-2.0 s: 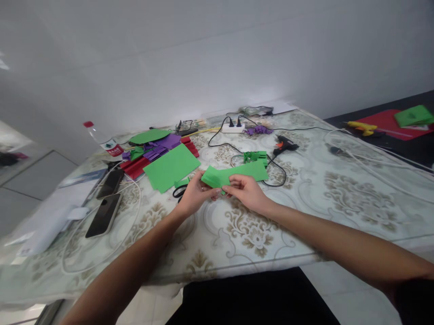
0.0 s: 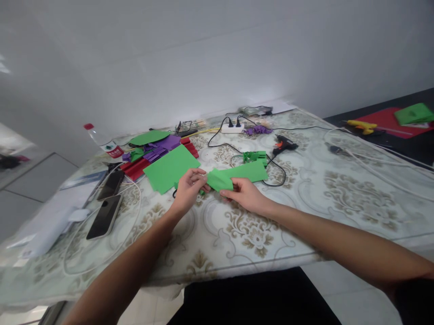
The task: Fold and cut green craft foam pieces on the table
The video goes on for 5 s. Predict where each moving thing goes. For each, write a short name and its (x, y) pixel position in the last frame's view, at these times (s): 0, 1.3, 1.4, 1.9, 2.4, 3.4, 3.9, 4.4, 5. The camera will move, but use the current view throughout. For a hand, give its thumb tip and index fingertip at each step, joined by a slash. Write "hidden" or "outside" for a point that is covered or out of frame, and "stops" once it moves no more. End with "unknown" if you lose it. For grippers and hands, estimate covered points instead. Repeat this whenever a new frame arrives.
left hand: (209, 178)/(205, 174) (217, 182)/(212, 192) (216, 181)/(210, 191) (214, 179)/(208, 188) (215, 180)/(209, 187) (217, 182)/(210, 189) (210, 176)/(207, 184) (222, 189)/(216, 199) (207, 179)/(206, 188)
right hand: (218, 192)/(223, 193) (217, 193)/(220, 193) (217, 193)/(221, 193) (218, 192)/(224, 193) (221, 184)/(229, 188) (221, 183)/(231, 189) (222, 182)/(232, 186) (219, 187)/(223, 189) (219, 185)/(229, 187)

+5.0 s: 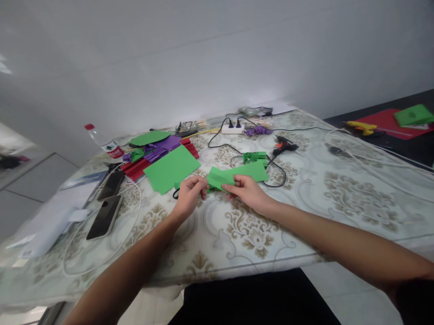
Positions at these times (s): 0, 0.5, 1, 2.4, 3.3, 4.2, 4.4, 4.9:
small green foam strip: (220, 179) (218, 187) (218, 187) (220, 188) (219, 189) (219, 191) stops
left hand: (208, 180)/(206, 188) (218, 185)/(214, 185) (217, 185)/(213, 183) (214, 185)/(216, 183) (220, 186)/(217, 185) (219, 187)/(216, 189) stops
right hand: (220, 185)/(229, 188) (217, 189)/(226, 194) (222, 185)/(221, 182) stops

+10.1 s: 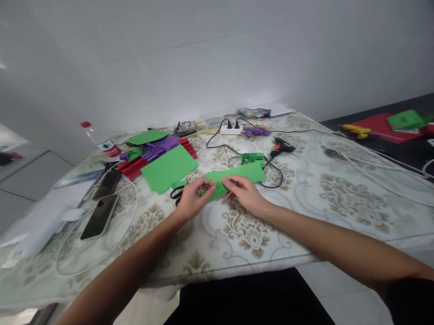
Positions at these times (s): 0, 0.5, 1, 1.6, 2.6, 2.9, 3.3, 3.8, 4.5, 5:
small green foam strip: (218, 190) (218, 188) (217, 188) (218, 184) (217, 185) (217, 183) (217, 185) (217, 181) stops
left hand: (215, 188)/(214, 188) (214, 187)/(213, 187) (212, 186)/(212, 187) (209, 184)/(209, 186) (210, 183)/(209, 186) (211, 185)/(210, 184) (212, 181)/(207, 183) (219, 188)/(211, 189) (217, 186)/(206, 182) (218, 188)/(210, 186)
right hand: (221, 180)/(220, 185) (222, 179)/(222, 183) (221, 181)/(222, 182) (225, 175)/(226, 178) (220, 181)/(223, 181) (222, 179)/(224, 180) (217, 188)/(221, 187) (218, 192)/(225, 183) (219, 189)/(226, 183) (220, 187)/(227, 181)

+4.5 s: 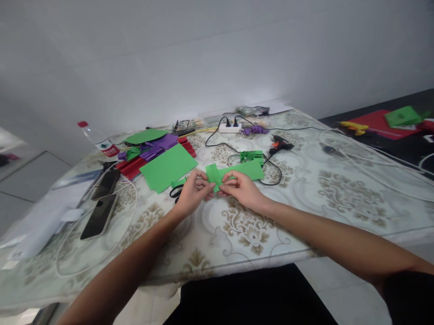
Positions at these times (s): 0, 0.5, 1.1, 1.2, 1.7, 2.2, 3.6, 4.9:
small green foam strip: (214, 178) (216, 177) (216, 176) (216, 176) (216, 176) (217, 178) (220, 188) (219, 190)
left hand: (217, 184)/(206, 180) (217, 187)/(209, 184) (219, 189)/(209, 183) (218, 188)/(209, 182) (219, 189)/(209, 183) (218, 190)/(211, 185) (226, 193)/(215, 194) (225, 194)/(215, 197)
right hand: (218, 187)/(225, 181) (219, 185)/(226, 179) (219, 185)/(225, 179) (219, 185)/(225, 179) (219, 186)/(226, 178) (218, 184)/(224, 182) (218, 184)/(226, 190) (219, 181)/(225, 189)

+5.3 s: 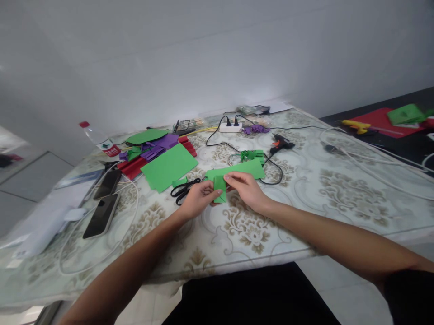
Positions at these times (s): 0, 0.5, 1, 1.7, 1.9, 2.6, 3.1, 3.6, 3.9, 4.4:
small green foam strip: (220, 188) (219, 186) (218, 181) (218, 177) (218, 181) stops
left hand: (225, 193)/(215, 196) (223, 189)/(214, 194) (221, 186)/(213, 190) (218, 186)/(211, 185) (217, 186)/(213, 184) (216, 190)/(217, 189) (219, 185)/(213, 186) stops
right hand: (223, 175)/(224, 183) (217, 183)/(223, 189) (217, 190)/(224, 186) (219, 189)/(221, 183) (221, 187)/(219, 183) (219, 184)/(223, 181) stops

